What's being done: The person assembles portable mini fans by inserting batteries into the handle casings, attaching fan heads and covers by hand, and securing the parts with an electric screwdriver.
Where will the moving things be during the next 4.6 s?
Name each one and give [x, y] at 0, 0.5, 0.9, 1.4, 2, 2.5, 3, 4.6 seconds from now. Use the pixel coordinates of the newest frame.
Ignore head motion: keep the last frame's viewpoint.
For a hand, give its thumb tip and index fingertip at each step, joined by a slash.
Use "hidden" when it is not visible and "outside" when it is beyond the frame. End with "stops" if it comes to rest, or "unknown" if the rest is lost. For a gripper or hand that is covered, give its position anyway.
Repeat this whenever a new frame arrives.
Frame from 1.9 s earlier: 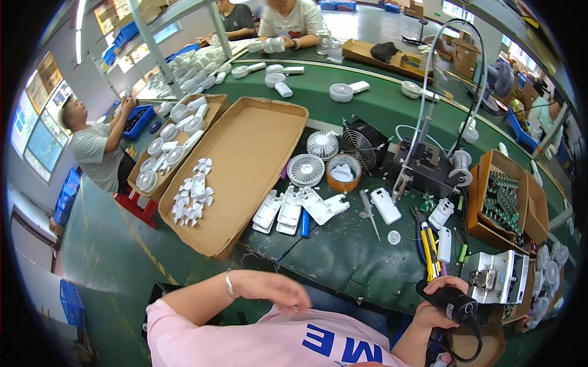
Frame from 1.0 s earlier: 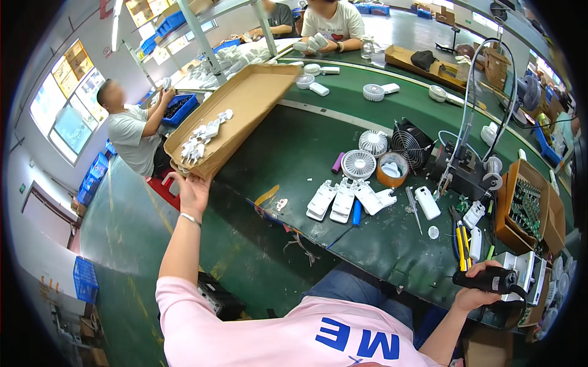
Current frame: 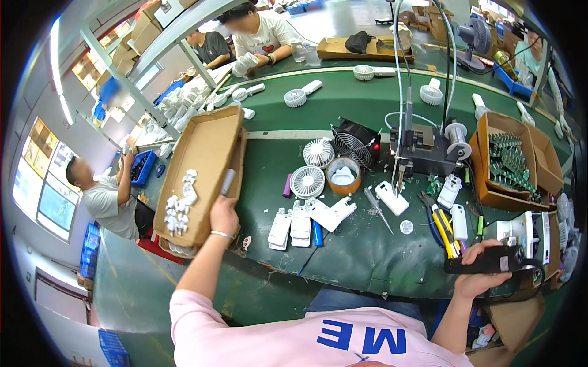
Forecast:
cardboard tray of white fan blades: [200, 172] [228, 188] [186, 154] [177, 177] [187, 178] stops
cardboard tray of mini fans: [230, 183] [249, 243] [235, 203] stops
black electric screwdriver: [485, 261] [482, 262] [480, 259] [480, 261] [475, 265] [477, 285] [478, 283] [478, 280]
white mini fan: hidden hidden [216, 182] [216, 182] [220, 161] [205, 175] [304, 207] [368, 253]
left hand: [230, 204]/[233, 202] [238, 253]/[235, 238] [183, 217]/[187, 207] [185, 204]/[182, 213] [227, 168]/[219, 168] [220, 160]/[204, 167] [284, 224]/[280, 203] [357, 270]/[380, 260]
right hand: [512, 274]/[487, 240] [506, 275]/[483, 238] [503, 271]/[479, 236] [505, 276]/[482, 239] [497, 283]/[474, 246] [484, 292]/[467, 262] [484, 296]/[460, 255] [498, 308]/[480, 256]

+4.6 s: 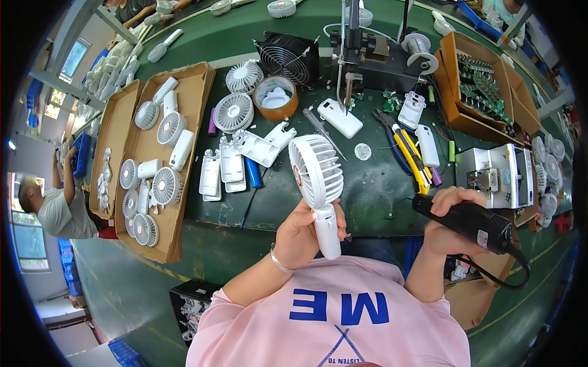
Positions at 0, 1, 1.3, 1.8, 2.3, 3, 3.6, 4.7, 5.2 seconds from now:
black electric screwdriver: [465, 220] [462, 220] [464, 220] [468, 218] [463, 207] [421, 289] [427, 278] [439, 268] [492, 175]
white mini fan: [320, 191] [323, 185] [328, 183] [313, 175] [310, 180] [341, 201] [344, 207] [333, 206] [341, 203]
white fan handle cover: hidden [331, 231] [331, 226] [325, 211] hidden hidden hidden hidden hidden
left hand: [310, 213]/[337, 196] [328, 216]/[330, 188] [335, 216]/[328, 188] [336, 222]/[313, 185] [327, 222]/[329, 194] [359, 233]/[361, 218] [355, 233]/[356, 219] [355, 234]/[356, 221] [323, 216]/[340, 205]
right hand: [491, 256]/[464, 190] [486, 262]/[460, 192] [489, 260]/[463, 192] [493, 256]/[467, 191] [490, 238]/[459, 172] [410, 300]/[425, 276] [432, 292]/[436, 269] [435, 276]/[442, 259] [483, 175]/[497, 160]

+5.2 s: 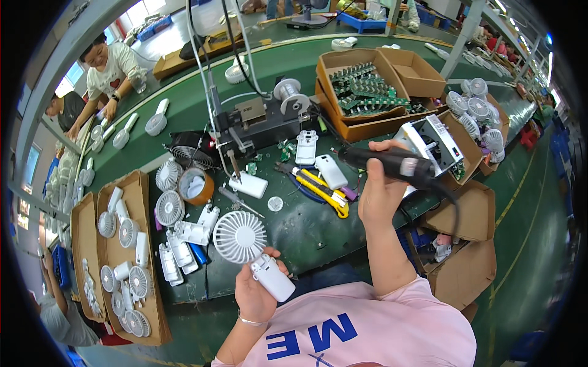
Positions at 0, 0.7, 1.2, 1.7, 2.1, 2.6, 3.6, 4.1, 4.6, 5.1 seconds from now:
black electric screwdriver: [390, 163] [360, 185] stops
white mini fan: [252, 252] [256, 248] [253, 251] [250, 249] [265, 243] [248, 245] [240, 242] [223, 251] [229, 244] [247, 243]
white fan handle cover: hidden [286, 260] [297, 226] [308, 191] [286, 193] stops
blue cylindrical battery: hidden hidden hidden [285, 263] [282, 282] [271, 279] [285, 245] [269, 260] [264, 268] [272, 277]
left hand: [254, 267]/[269, 253] [240, 258]/[263, 238] [252, 254]/[264, 244] [249, 248]/[259, 238] [268, 257]/[282, 244] [256, 257]/[268, 240] [252, 253]/[258, 240] [241, 253]/[240, 239] [239, 251]/[245, 238] [256, 251]/[266, 243]
right hand: [374, 171]/[387, 148] [299, 240]/[301, 229] [273, 267]/[277, 249] [298, 209]/[306, 178] [273, 234]/[272, 212] [289, 248]/[286, 238] [286, 254]/[291, 244] [280, 273]/[277, 262] [282, 277]/[269, 269] [290, 280]/[278, 276]

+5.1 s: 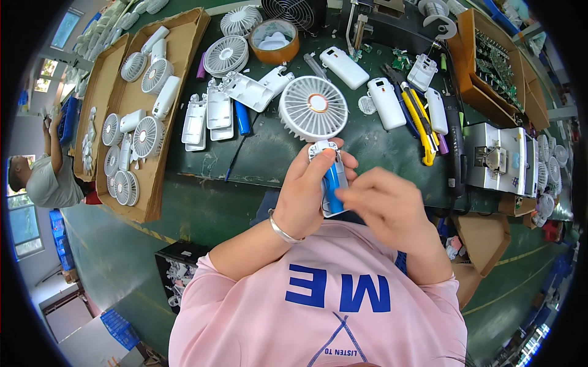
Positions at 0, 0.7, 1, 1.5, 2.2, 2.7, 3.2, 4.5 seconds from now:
black electric screwdriver: [454, 147] [454, 147] [454, 147] [454, 147] [454, 147] [454, 147] [454, 147] [479, 183]
white mini fan: [320, 134] [296, 127] [295, 127] [287, 119] [308, 128] [326, 137] [343, 149] [325, 150]
white fan handle cover: [387, 103] [387, 103] [387, 103] [378, 104] [331, 166] [336, 185] [350, 194] [355, 187]
blue cylindrical battery: [333, 191] [324, 165] [324, 171] [317, 171] hidden hidden hidden hidden
left hand: [329, 150]/[341, 145] [313, 145]/[320, 134] [314, 148]/[318, 132] [311, 142]/[310, 119] [331, 154]/[327, 129] [338, 164]/[345, 144] [357, 185]/[360, 156] [350, 181]/[357, 162]
right hand: [352, 206]/[345, 195] [329, 189]/[326, 179] [328, 200]/[322, 187] [381, 115]/[388, 94] [330, 184]/[339, 155] [350, 199]/[338, 187] [364, 201]/[351, 195] [524, 218]/[447, 146]

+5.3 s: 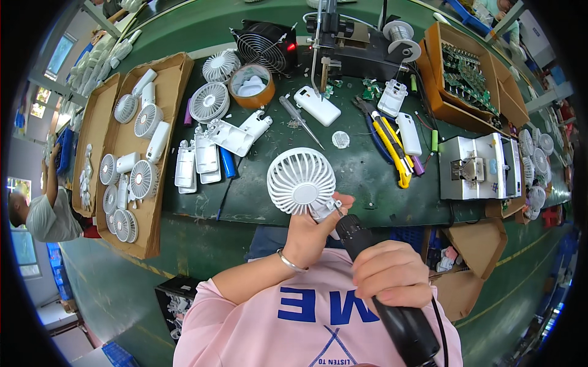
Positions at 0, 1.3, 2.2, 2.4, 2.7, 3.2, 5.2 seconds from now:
black electric screwdriver: [386, 289] [445, 245] [412, 237] [411, 233] [410, 231] [446, 211] [451, 212]
white mini fan: [310, 194] [332, 182] [332, 185] [330, 184] [329, 180] [181, 120] hidden
white mini fan: [148, 114] [148, 114] [148, 114] [148, 114] [148, 114] [148, 114] [289, 166]
left hand: [343, 211]/[341, 197] [347, 211]/[348, 199] [348, 213]/[350, 201] [348, 212]/[350, 200] [346, 210]/[349, 197] [210, 139]/[203, 125] [304, 204]/[305, 180]
right hand: [372, 304]/[382, 294] [455, 261]/[460, 226] [458, 279]/[421, 216] [460, 279]/[422, 215] [413, 242]/[420, 216] [475, 239]/[442, 181] [454, 231]/[409, 169]

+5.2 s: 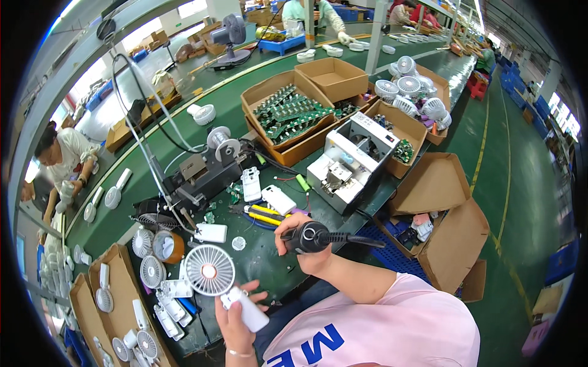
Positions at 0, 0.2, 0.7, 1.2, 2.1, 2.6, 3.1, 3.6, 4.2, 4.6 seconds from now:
black electric screwdriver: [311, 238] [313, 230] [302, 233] [305, 230] [305, 236] [307, 229] [286, 217] stops
white mini fan: [221, 283] [230, 277] [243, 279] [237, 279] [241, 277] [237, 275] [242, 277] [276, 289] [205, 314] [197, 352]
round white fan front grille: [210, 271] [216, 266] [230, 277] [230, 274] [230, 270] [219, 267] [228, 268] [275, 273] [217, 316] [187, 324]
left hand: [238, 300]/[233, 285] [247, 293]/[240, 274] [268, 300]/[250, 278] [242, 299]/[253, 278] [269, 291]/[251, 281] [256, 291]/[244, 278] [258, 297]/[249, 280] [273, 302]/[279, 299] [196, 334]/[210, 297] [193, 363]/[189, 336]
right hand: [332, 243]/[279, 230] [335, 241]/[282, 224] [342, 228]/[286, 217] [350, 223]/[291, 210] [353, 231]/[292, 215] [323, 226]/[297, 201] [332, 189]/[316, 187] [292, 292]/[255, 267] [217, 329]/[196, 309] [183, 324]/[162, 311]

